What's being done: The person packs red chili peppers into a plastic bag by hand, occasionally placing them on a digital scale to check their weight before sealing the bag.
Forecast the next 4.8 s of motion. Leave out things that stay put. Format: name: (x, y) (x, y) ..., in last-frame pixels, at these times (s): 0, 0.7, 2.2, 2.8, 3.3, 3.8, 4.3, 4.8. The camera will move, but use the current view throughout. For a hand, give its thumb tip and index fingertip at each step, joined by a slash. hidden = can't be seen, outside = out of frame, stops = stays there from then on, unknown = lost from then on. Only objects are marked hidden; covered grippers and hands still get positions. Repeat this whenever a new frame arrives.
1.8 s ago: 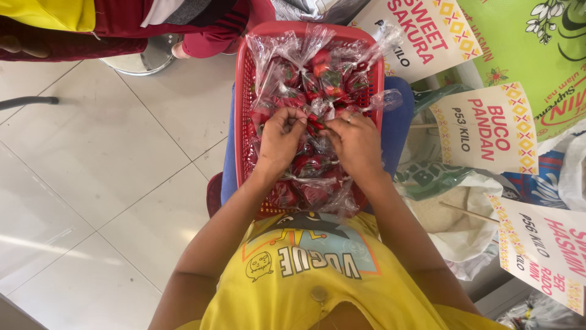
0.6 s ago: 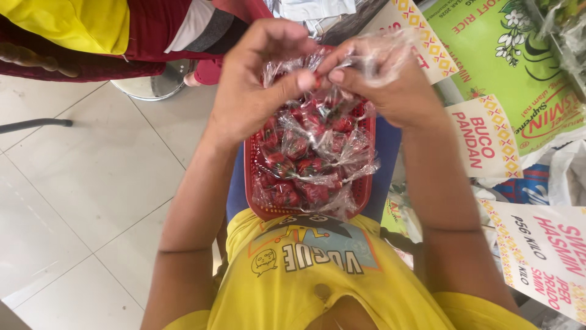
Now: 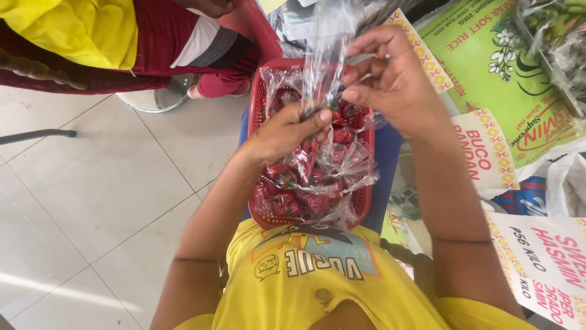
clear bag of red chilies: (314, 119) (344, 107) (350, 104) (347, 127) (336, 108) (332, 110) (310, 140) (307, 144)
left hand: (325, 115)/(325, 130) (329, 141)/(341, 95) (358, 112)/(371, 91) (345, 113)/(349, 100) (337, 102)/(331, 91) (319, 101)/(321, 104) (314, 151)/(317, 146) (306, 140)/(302, 138)
right hand: (353, 93)/(371, 46) (372, 103)/(362, 96) (355, 110)/(319, 77) (360, 161)/(353, 174) (349, 99)/(346, 109) (322, 114)/(328, 106) (312, 141)/(317, 135) (311, 144)/(314, 138)

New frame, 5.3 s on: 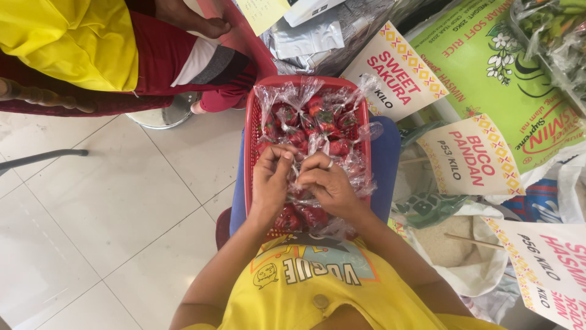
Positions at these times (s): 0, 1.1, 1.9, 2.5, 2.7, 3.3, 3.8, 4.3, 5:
clear bag of red chilies: (295, 170) (286, 123) (304, 133) stops
clear plastic bag: hidden hidden hidden (435, 35) (402, 79) (360, 109) (328, 112) (316, 116) (326, 108)
left hand: (293, 156)/(294, 157) (277, 111)/(288, 118) (297, 134)/(298, 123) (337, 79)/(336, 50) (349, 76)/(346, 58) (361, 113)/(342, 105) (340, 139)/(333, 137) (324, 136)/(324, 140) (326, 143)/(321, 132)
right hand: (301, 181)/(303, 180) (436, 324)/(413, 326) (327, 69)/(323, 61) (480, 42)/(471, 42) (435, 76)/(429, 78) (353, 125)/(364, 123) (358, 130)/(359, 127) (345, 133)/(356, 142) (332, 130)/(330, 108)

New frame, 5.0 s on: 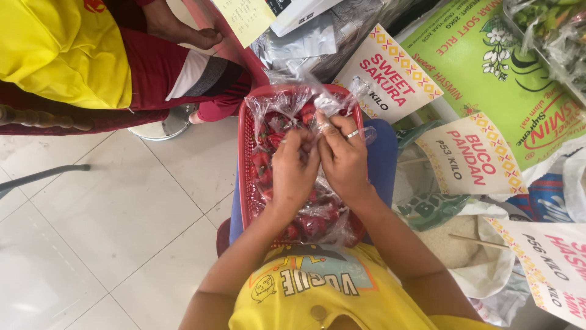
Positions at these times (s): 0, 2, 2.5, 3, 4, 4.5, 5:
clear plastic bag: (313, 115) (311, 181) (284, 187) stops
bunch of red chili peppers: hidden outside outside outside outside outside (274, 9)
left hand: (317, 148)/(311, 137) (335, 158)/(329, 150) (329, 10)/(325, 13) outside outside (280, 1)/outside (287, 4)/(308, 0)

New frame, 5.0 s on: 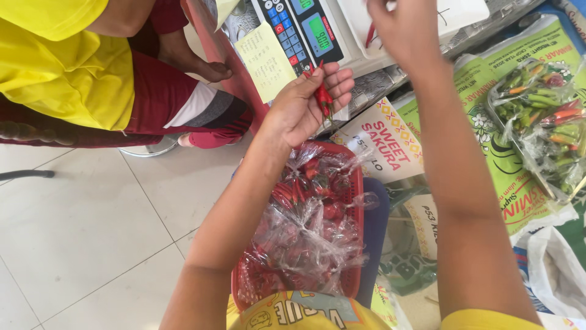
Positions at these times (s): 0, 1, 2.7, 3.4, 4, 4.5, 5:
bunch of red chili peppers: (322, 93) (330, 84) (326, 84) (292, 181) (287, 182) (277, 190) (272, 188)
left hand: (316, 69)/(335, 69) (326, 59)/(336, 62) (331, 66)/(338, 63) (312, 164)/(326, 161) (302, 167)/(309, 162) (287, 168)/(292, 173) (285, 169)/(290, 170)

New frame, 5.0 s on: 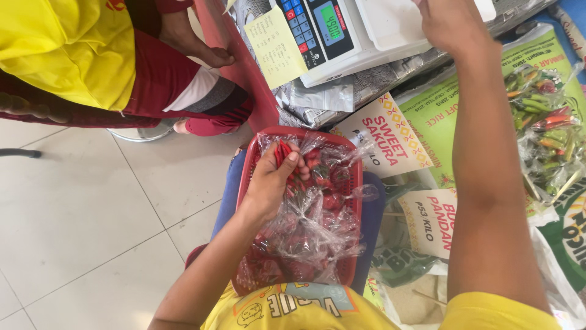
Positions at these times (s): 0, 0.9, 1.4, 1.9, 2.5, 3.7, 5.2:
clear plastic bag: (288, 225) (288, 225) (288, 225) (288, 225) (288, 225) (288, 225) (298, 195)
bunch of red chili peppers: (287, 163) (299, 197) (290, 183) (308, 205) (294, 187) (352, 164) (327, 208)
left hand: (293, 152)/(298, 153) (299, 199)/(312, 189) (287, 174)/(296, 176) (319, 219)/(322, 214) (303, 182)/(305, 177) (355, 157)/(368, 153) (318, 223)/(313, 220)
right hand: (421, 5)/(421, 0) (318, 226)/(316, 241) (310, 253)/(307, 268) (326, 217)/(330, 213) (311, 184)/(307, 177) (357, 185)/(365, 170) (328, 219)/(332, 205)

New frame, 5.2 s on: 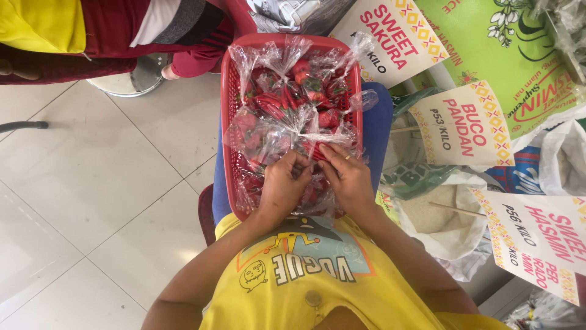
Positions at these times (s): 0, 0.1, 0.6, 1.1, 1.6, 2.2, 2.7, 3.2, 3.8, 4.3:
clear plastic bag: (270, 140) (272, 140) (261, 148) (251, 153) (249, 143) (294, 130) (319, 126) (323, 154) (344, 151) (312, 97)
bunch of red chili peppers: (318, 150) (316, 151) (307, 156) (300, 151) (280, 139) (286, 137) (298, 139) (306, 170) (313, 162) hidden
left hand: (310, 168)/(305, 166) (310, 167)/(306, 162) (302, 159)/(302, 152) (296, 147)/(297, 142) (309, 170)/(313, 145) (305, 137)/(308, 116) (303, 125)/(320, 106) (337, 171)/(340, 168) (329, 158)/(329, 166) (313, 131)/(318, 107)
right hand: (321, 163)/(323, 146) (320, 165)/(320, 148) (306, 163)/(309, 148) (311, 175)/(313, 142) (316, 154)/(311, 146) (314, 142)/(291, 108) (342, 129)/(340, 116) (342, 150)/(343, 144) (378, 163)/(365, 135) (342, 114)/(334, 99)

